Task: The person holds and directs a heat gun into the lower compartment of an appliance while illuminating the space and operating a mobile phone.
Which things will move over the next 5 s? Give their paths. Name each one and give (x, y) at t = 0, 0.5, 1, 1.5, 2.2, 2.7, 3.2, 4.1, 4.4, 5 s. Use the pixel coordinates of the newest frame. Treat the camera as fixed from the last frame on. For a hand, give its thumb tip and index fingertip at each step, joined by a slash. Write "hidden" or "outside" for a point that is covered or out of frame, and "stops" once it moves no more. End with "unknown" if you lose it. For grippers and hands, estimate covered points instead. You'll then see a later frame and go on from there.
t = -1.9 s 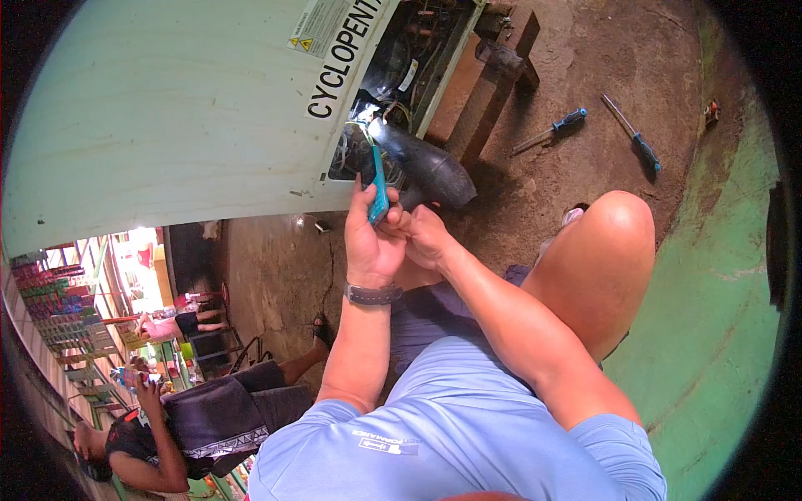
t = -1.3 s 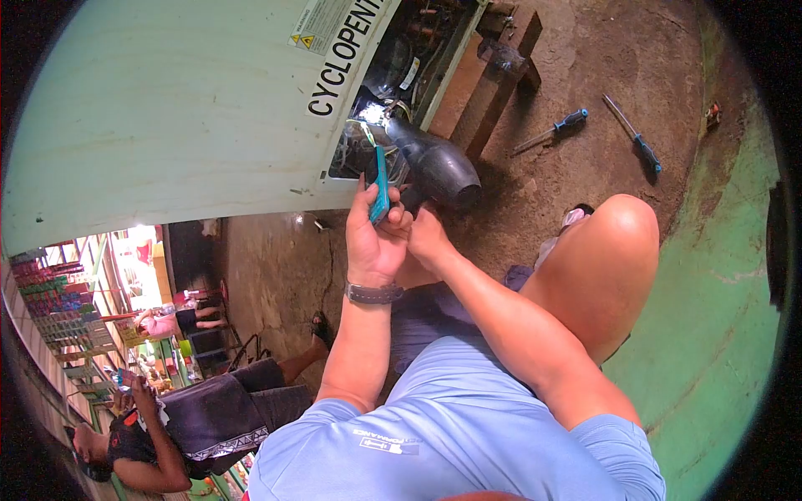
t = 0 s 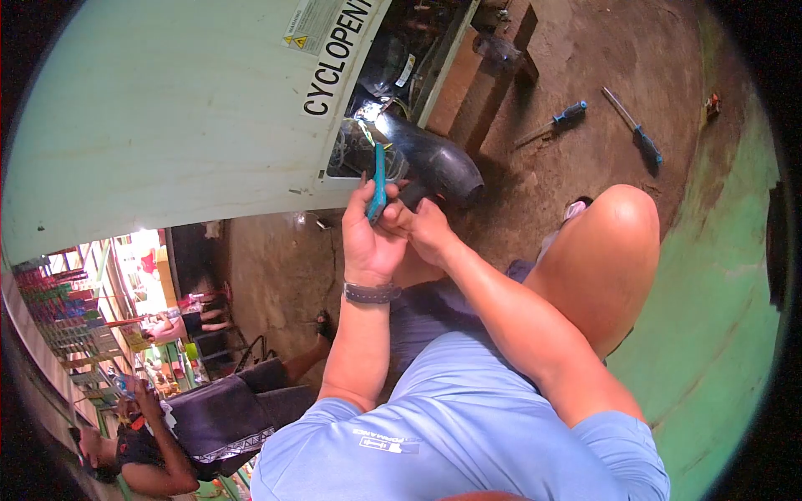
black hair dryer (heat gun): (436, 160) (431, 161) (430, 162) (428, 162) (409, 165) (399, 173) (406, 174) (430, 163) stops
teal mobile phone: (378, 183) (376, 184) (376, 181) (376, 182) (355, 187) (363, 188) (367, 187) (374, 186) stops
left hand: (367, 183)/(381, 177) (366, 185)/(378, 186) (366, 184)/(378, 182) (365, 185)/(373, 175) (342, 192)/(355, 195) (349, 190)/(363, 192) (352, 189)/(365, 192) (364, 188)/(375, 188) (361, 188)/(369, 179) (370, 185)/(374, 174)
right hand: (387, 211)/(389, 191) (388, 208)/(384, 210) (388, 219)/(382, 211) (386, 218)/(379, 212) (377, 228)/(383, 203) (389, 215)/(388, 194) (390, 215)/(389, 190) (395, 201)/(383, 200) (394, 202)/(382, 200) (387, 216)/(388, 210)

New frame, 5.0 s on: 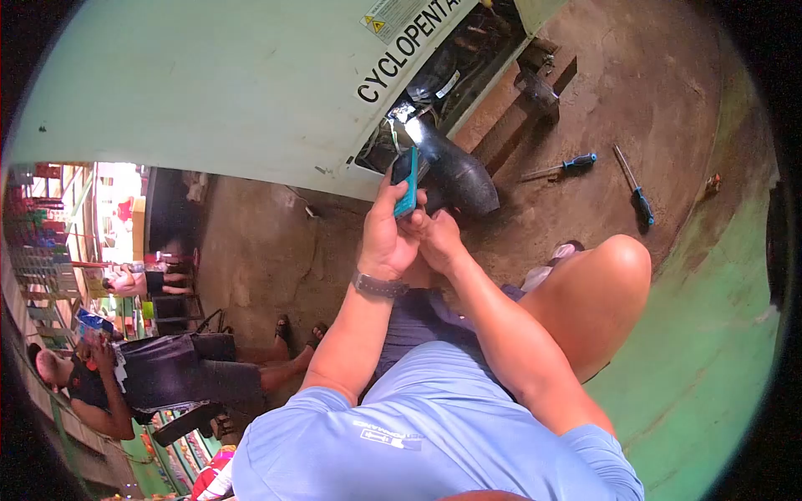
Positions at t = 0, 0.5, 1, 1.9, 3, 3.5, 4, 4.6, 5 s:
right hand: (404, 216)/(403, 211) (413, 217)/(415, 225) (421, 216)/(417, 217) (407, 217)/(407, 210) (409, 219)/(405, 210) (410, 209)/(400, 203) (415, 206)/(404, 207) (415, 208)/(407, 203) (418, 204)/(407, 200)

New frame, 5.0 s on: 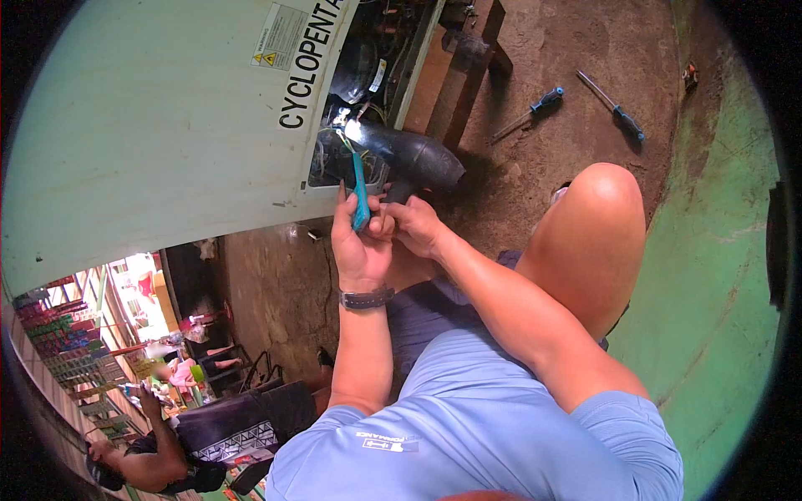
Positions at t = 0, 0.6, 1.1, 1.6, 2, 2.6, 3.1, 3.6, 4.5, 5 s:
black hair dryer (heat gun): (414, 155) (400, 165) (366, 173) (369, 178) (369, 179) (368, 180) (368, 180) (369, 179) (371, 178) (372, 172)
teal mobile phone: (360, 192) (348, 198) (327, 197) (331, 201) (328, 202) (326, 203) (327, 204) (327, 202) (324, 204) (320, 206)
left hand: (350, 196)/(360, 190) (337, 205)/(348, 205) (311, 204)/(327, 207) (310, 205)/(331, 205) (309, 206)/(330, 207) (304, 208)/(325, 208) (306, 209)/(326, 208) (308, 207)/(327, 208) (304, 211)/(323, 212) (300, 213)/(319, 214)
right hand: (382, 203)/(371, 202) (370, 219)/(370, 213) (374, 219)/(381, 189) (377, 224)/(384, 188) (379, 225)/(381, 188) (378, 223)/(381, 189) (379, 226)/(380, 188) (377, 224)/(377, 188) (371, 221)/(370, 196) (363, 228)/(366, 199)

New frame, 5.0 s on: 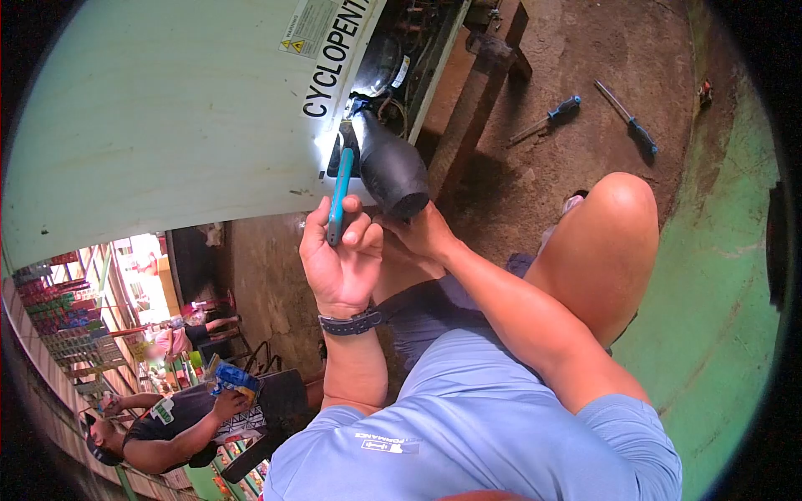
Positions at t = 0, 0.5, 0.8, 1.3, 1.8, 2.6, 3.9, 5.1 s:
black hair dryer (heat gun): (391, 167) (392, 159) (392, 160) (399, 162) (424, 163) (432, 155) (450, 150) (442, 150)
teal mobile phone: (341, 195) (340, 195) (342, 195) (345, 195) (351, 193) (364, 193) (408, 158) (403, 163)
left hand: (320, 201)/(339, 203) (319, 200)/(339, 202) (321, 201)/(341, 202) (324, 199)/(342, 202) (333, 197)/(350, 198) (349, 197)/(367, 197) (398, 157)/(415, 157) (392, 163)/(413, 164)
right hand: (379, 221)/(384, 193) (375, 218)/(380, 195) (376, 219)/(381, 194) (377, 219)/(383, 193) (387, 211)/(389, 195) (404, 196)/(400, 192) (416, 198)/(403, 196) (402, 209)/(393, 204)

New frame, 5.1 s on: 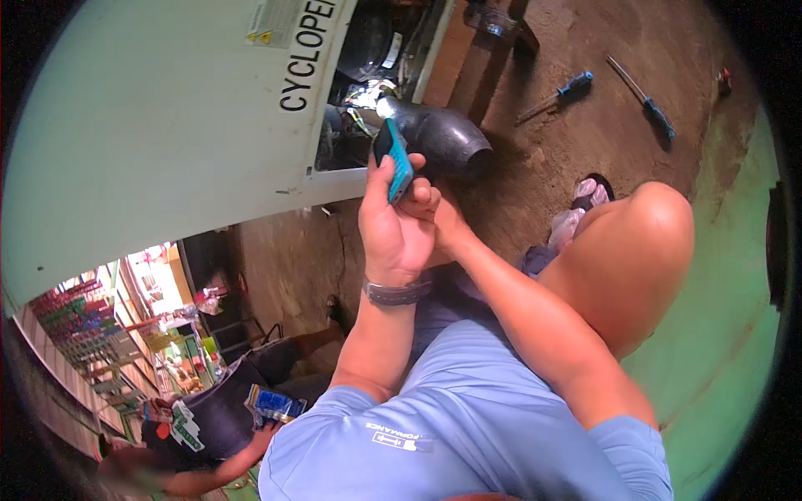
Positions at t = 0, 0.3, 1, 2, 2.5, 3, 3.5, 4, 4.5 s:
teal mobile phone: (393, 159) (382, 165) (383, 175) (371, 167) (374, 169) (377, 176) (376, 180) (380, 179) (390, 184)
left hand: (380, 160)/(405, 159) (371, 166)/(389, 166) (374, 176)/(393, 174) (360, 174)/(373, 169) (364, 175)/(376, 168) (370, 183)/(381, 176) (370, 187)/(372, 164) (372, 188)/(376, 164) (387, 196)/(373, 166)
right hand: (398, 204)/(389, 198) (402, 194)/(392, 188) (406, 181)/(405, 174) (398, 187)/(394, 182) (396, 191)/(389, 185) (396, 188)/(385, 182) (392, 188)/(382, 185) (390, 186)/(382, 185) (411, 195)/(398, 189)

